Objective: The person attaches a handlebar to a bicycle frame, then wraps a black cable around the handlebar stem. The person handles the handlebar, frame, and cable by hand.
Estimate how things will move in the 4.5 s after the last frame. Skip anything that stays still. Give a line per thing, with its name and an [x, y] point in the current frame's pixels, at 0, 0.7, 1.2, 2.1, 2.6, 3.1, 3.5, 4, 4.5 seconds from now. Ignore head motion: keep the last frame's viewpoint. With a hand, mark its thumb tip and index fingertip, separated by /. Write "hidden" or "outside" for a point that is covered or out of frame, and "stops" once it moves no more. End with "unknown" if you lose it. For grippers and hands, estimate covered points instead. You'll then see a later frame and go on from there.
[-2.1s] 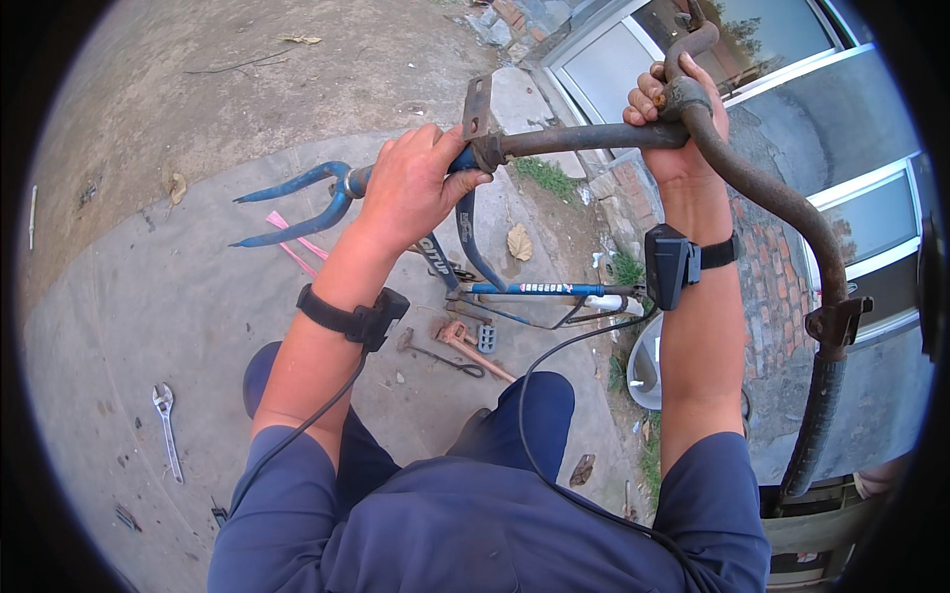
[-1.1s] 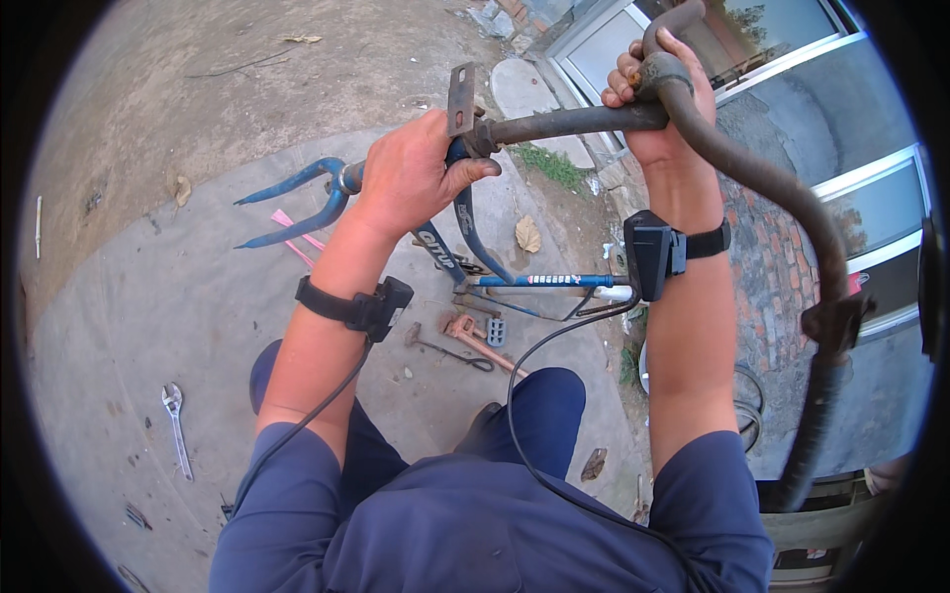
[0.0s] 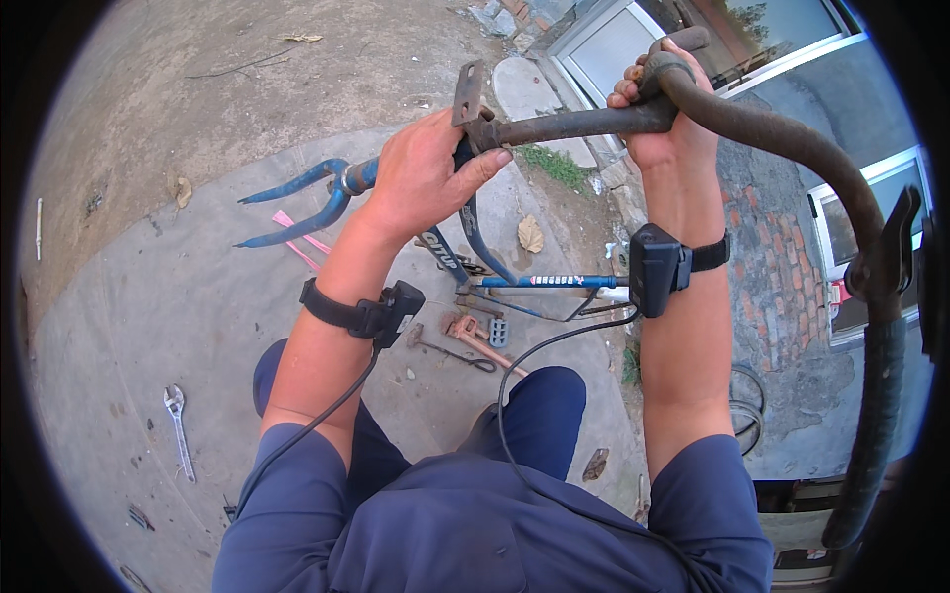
rusty handlebar with stem: [667, 77] [668, 81] [665, 78] [577, 54] [400, 28] [367, 28] [368, 27] [381, 8] [434, 2]
blue bicycle frame with fork: [442, 252] [441, 252] [438, 256] [442, 254] [420, 241] [405, 236] [402, 235] [392, 234] [490, 249]
left hand: [506, 157]/[486, 127] [507, 155]/[485, 126] [509, 160]/[489, 126] [473, 143]/[449, 126] [367, 142]/[350, 141] [347, 143]/[330, 143] [163, 105]/[186, 94] unknown
right hand: [673, 44]/[653, 57] [670, 33]/[639, 46] [669, 44]/[647, 59] [595, 19]/[566, 28] outside/[398, 9] outside/[362, 11] outside/[347, 5] outside/[342, 7] [593, 180]/[612, 157]

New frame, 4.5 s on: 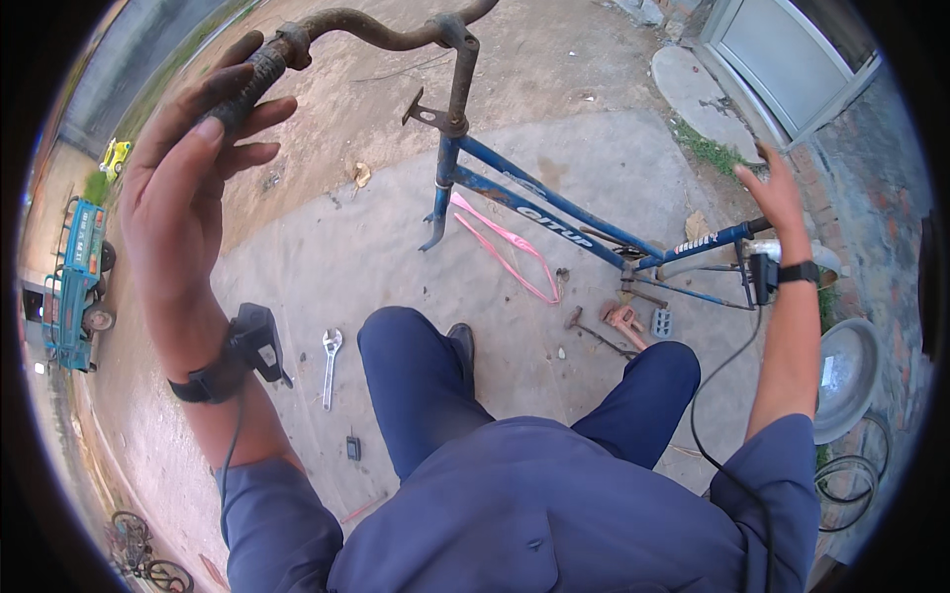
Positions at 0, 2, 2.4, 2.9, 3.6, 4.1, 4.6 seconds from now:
rusty handlebar with stem: [450, 30] [448, 66] [452, 55] [455, 47] [452, 39] [458, 49] [460, 46]
blue bicycle frame with fork: [546, 219] [629, 81] [622, 76] [600, 50] [612, 67] [590, 62] [547, 53]
left hand: [201, 124]/[243, 65] [325, 246]/[288, 248] [314, 196]/[279, 205] [336, 190]/[303, 201] [342, 161]/[311, 181] [367, 169]/[330, 189] [388, 186]/[349, 197]
right hand: [735, 168]/[756, 142] [584, 18]/[589, 9] [587, 22]/[596, 16] [582, 9]/[583, 6] [562, 3]/outside [574, 3]/[572, 1] outside

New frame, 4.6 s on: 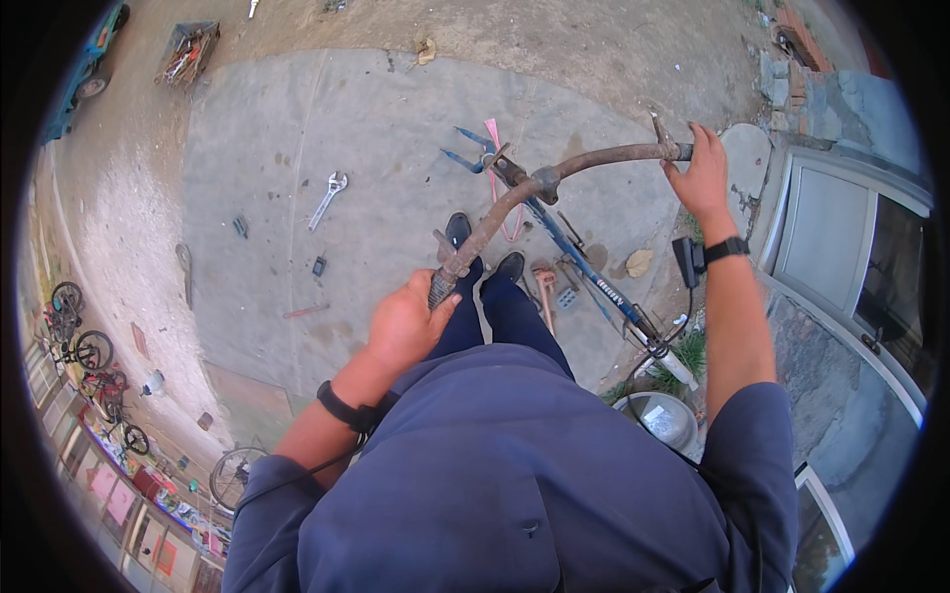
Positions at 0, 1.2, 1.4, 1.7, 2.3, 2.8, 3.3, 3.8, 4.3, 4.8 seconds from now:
blue bicycle frame with fork: [572, 252] [540, 217] [546, 220] [599, 264] [603, 238] [597, 238] [609, 232] [602, 230] [597, 235] [591, 233]
left hand: [451, 301]/[430, 277] [371, 231]/[390, 249] [368, 183]/[376, 206] [383, 106]/[381, 129] [583, 89]/[616, 80] [631, 134]/[650, 170] [634, 174]/[641, 192] [633, 181]/[642, 192] [631, 168]/[640, 177] [606, 132]/[618, 136]
right hand: [675, 156]/[697, 129] [568, 151]/[560, 161] [573, 156]/[564, 166] [564, 162]/[555, 172] [551, 165]/[544, 174] [546, 167]/[541, 175] [544, 178]/[547, 196] [394, 247]/[415, 272] [407, 278]/[415, 291] [435, 322]/[445, 325]

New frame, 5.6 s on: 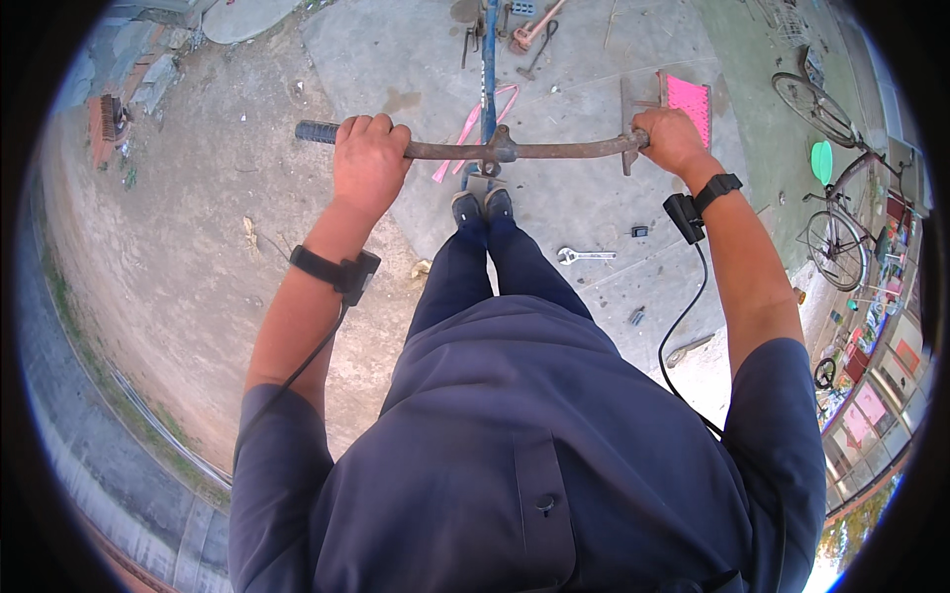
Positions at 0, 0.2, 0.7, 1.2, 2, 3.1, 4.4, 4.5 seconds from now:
rusty handlebar with stem: [502, 150] [500, 148] [501, 148] [501, 149] [508, 147] [522, 139] [505, 145] [505, 145]
blue bicycle frame with fork: [490, 74] [489, 75] [490, 70] [488, 68] [488, 52] [481, 84] [483, 70] [483, 70]
left hand: [404, 154]/[399, 145] [398, 144]/[397, 131] [394, 147]/[399, 110] [431, 160]/[439, 128] [469, 165]/[476, 129] [446, 160]/[447, 130] [507, 267]/[502, 260] [509, 267]/[504, 260]
right hand: [642, 143]/[643, 136] [642, 152]/[642, 143] [636, 158]/[628, 128] [640, 169]/[638, 131] [718, 246]/[738, 228] [654, 307]/[661, 303] [619, 232]/[616, 239] [625, 232]/[619, 237]

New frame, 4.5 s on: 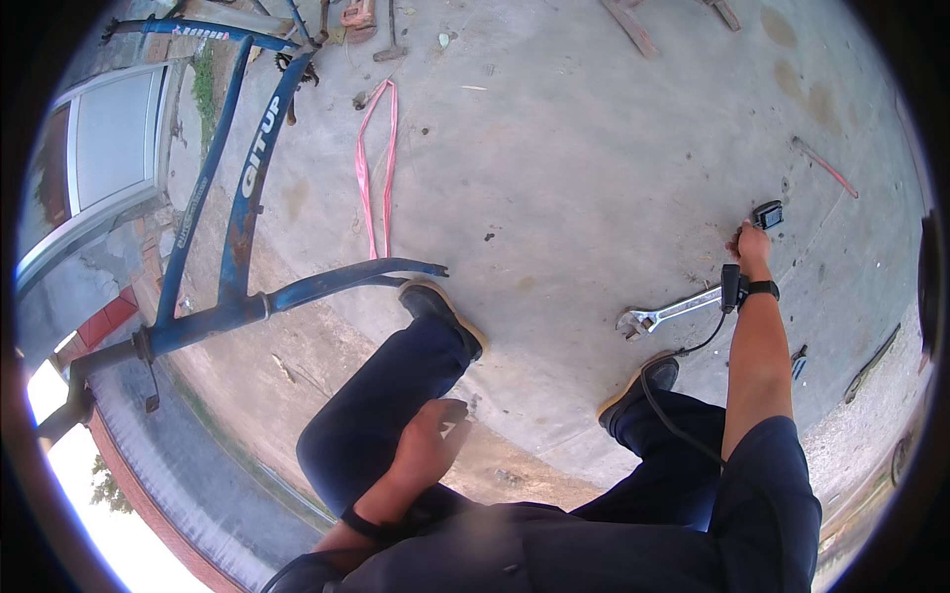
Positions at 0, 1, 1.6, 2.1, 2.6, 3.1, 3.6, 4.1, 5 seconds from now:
black folding hex key multi-tool: [767, 216] [244, 592] hidden hidden hidden hidden hidden hidden hidden

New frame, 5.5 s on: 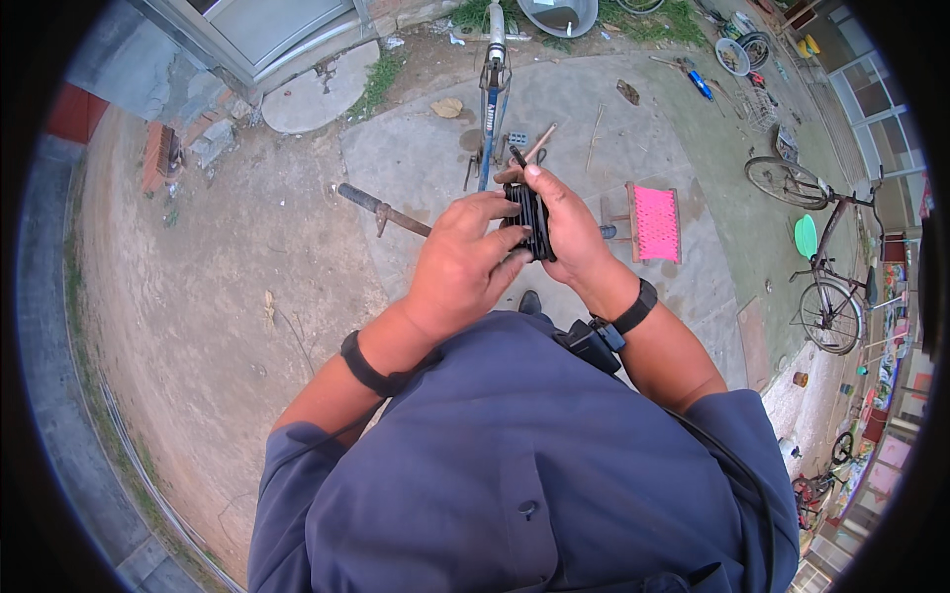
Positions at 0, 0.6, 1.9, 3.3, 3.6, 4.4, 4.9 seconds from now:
rusty handlebar with stem: [419, 228] [419, 228] [516, 219] [545, 217] stops
black folding hex key multi-tool: [528, 221] [502, 233] [448, 219] [450, 227] [448, 225] [441, 227] [445, 215]
left hand: [517, 255]/[520, 226] [517, 261]/[488, 210] [457, 226]/[442, 229] [449, 240]/[449, 214] [435, 236]/[452, 212] [453, 226]/[436, 231] [441, 222]/[434, 204]
right hand: [535, 166]/[503, 180] [509, 194]/[498, 195] [589, 250]/[581, 255] [593, 246]/[580, 251] stops

